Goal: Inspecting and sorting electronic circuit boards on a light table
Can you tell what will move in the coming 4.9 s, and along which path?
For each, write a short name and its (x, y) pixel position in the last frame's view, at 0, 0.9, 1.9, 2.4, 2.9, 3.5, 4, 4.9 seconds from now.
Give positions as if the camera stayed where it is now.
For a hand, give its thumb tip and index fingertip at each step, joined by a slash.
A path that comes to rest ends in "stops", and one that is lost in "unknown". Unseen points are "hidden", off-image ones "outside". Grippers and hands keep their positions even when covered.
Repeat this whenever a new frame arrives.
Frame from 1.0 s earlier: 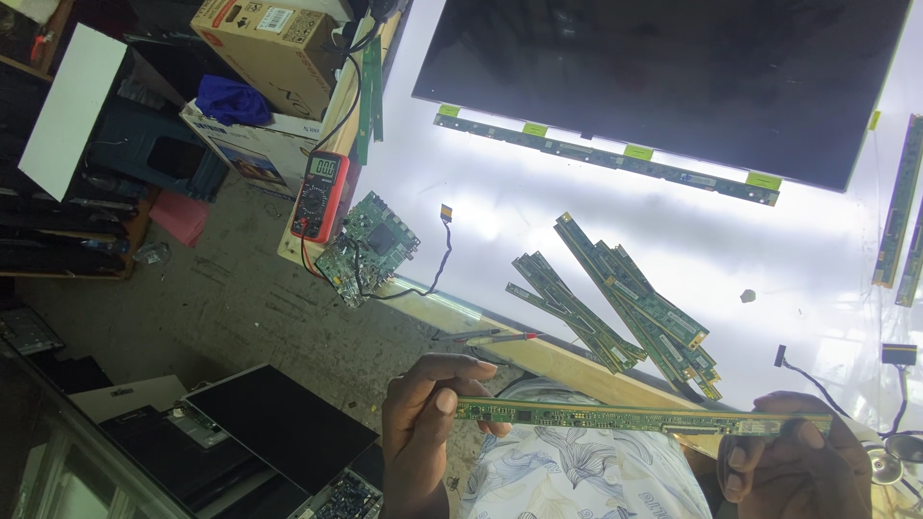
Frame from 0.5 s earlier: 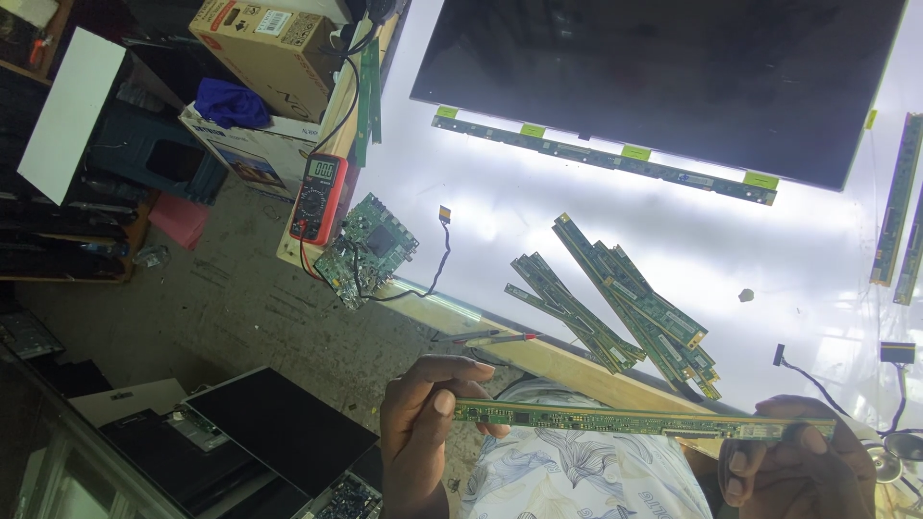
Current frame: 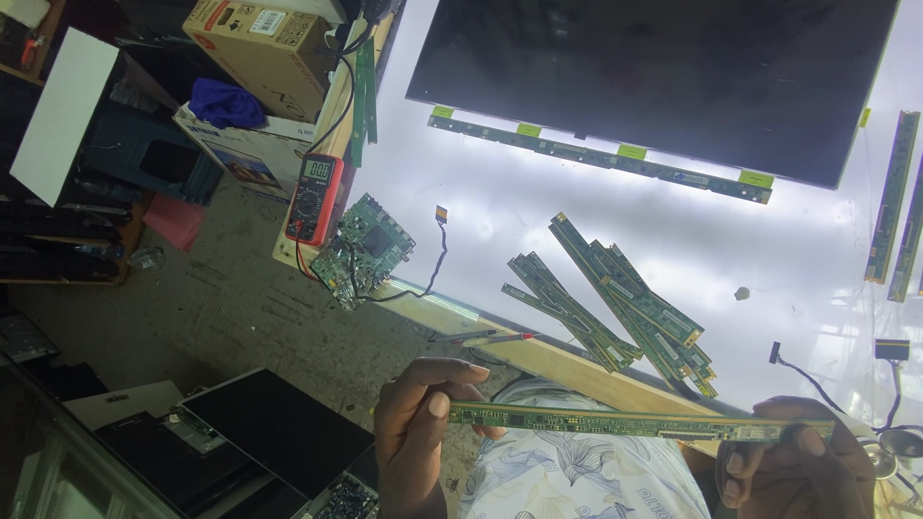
long green circuit board strip: (639, 424) (636, 430) (634, 436) (629, 436) (623, 439) (619, 441) (606, 440) (595, 418)
left hand: (439, 396)/(480, 372) (442, 395)/(476, 372) (433, 412)/(467, 381) (436, 419)/(483, 383) (440, 429)/(491, 391) (434, 418)/(476, 395) (424, 396)/(453, 379) (425, 376)/(449, 357)

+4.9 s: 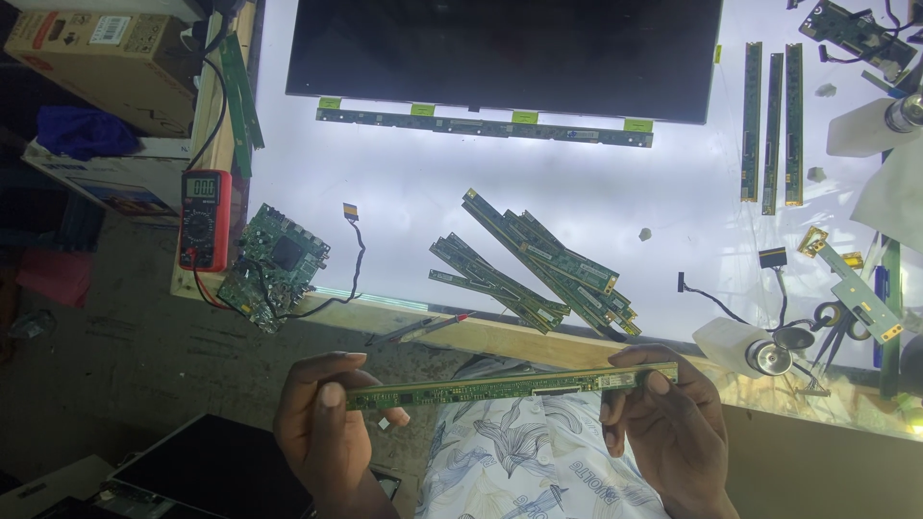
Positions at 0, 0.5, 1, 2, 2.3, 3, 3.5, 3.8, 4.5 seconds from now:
long green circuit board strip: (512, 386) (391, 325) (383, 329) (529, 340) (539, 349) (571, 351) (582, 347) (581, 343) (579, 339)
pile of green circuit board strips: (537, 268) (532, 270) (493, 249) stops
small grey lump: (645, 234) (645, 234) (645, 234) (681, 246) hidden hidden hidden hidden hidden
left hand: (330, 388)/(357, 361) (243, 383)/(254, 367) (252, 367)/(264, 355) (453, 319)/(461, 314) (472, 322)/(478, 320) (505, 338)/(509, 334) (525, 343)/(524, 337) (523, 341)/(522, 336) (518, 339)/(517, 334)
right hand: (657, 381)/(615, 364) (502, 310)/(545, 247) (462, 259)/(472, 222) (653, 253)/(656, 248) (668, 267)/(666, 269) (719, 363)/(718, 362) (748, 320)/(743, 321) (760, 324)/(756, 333) (891, 240)/(892, 238)

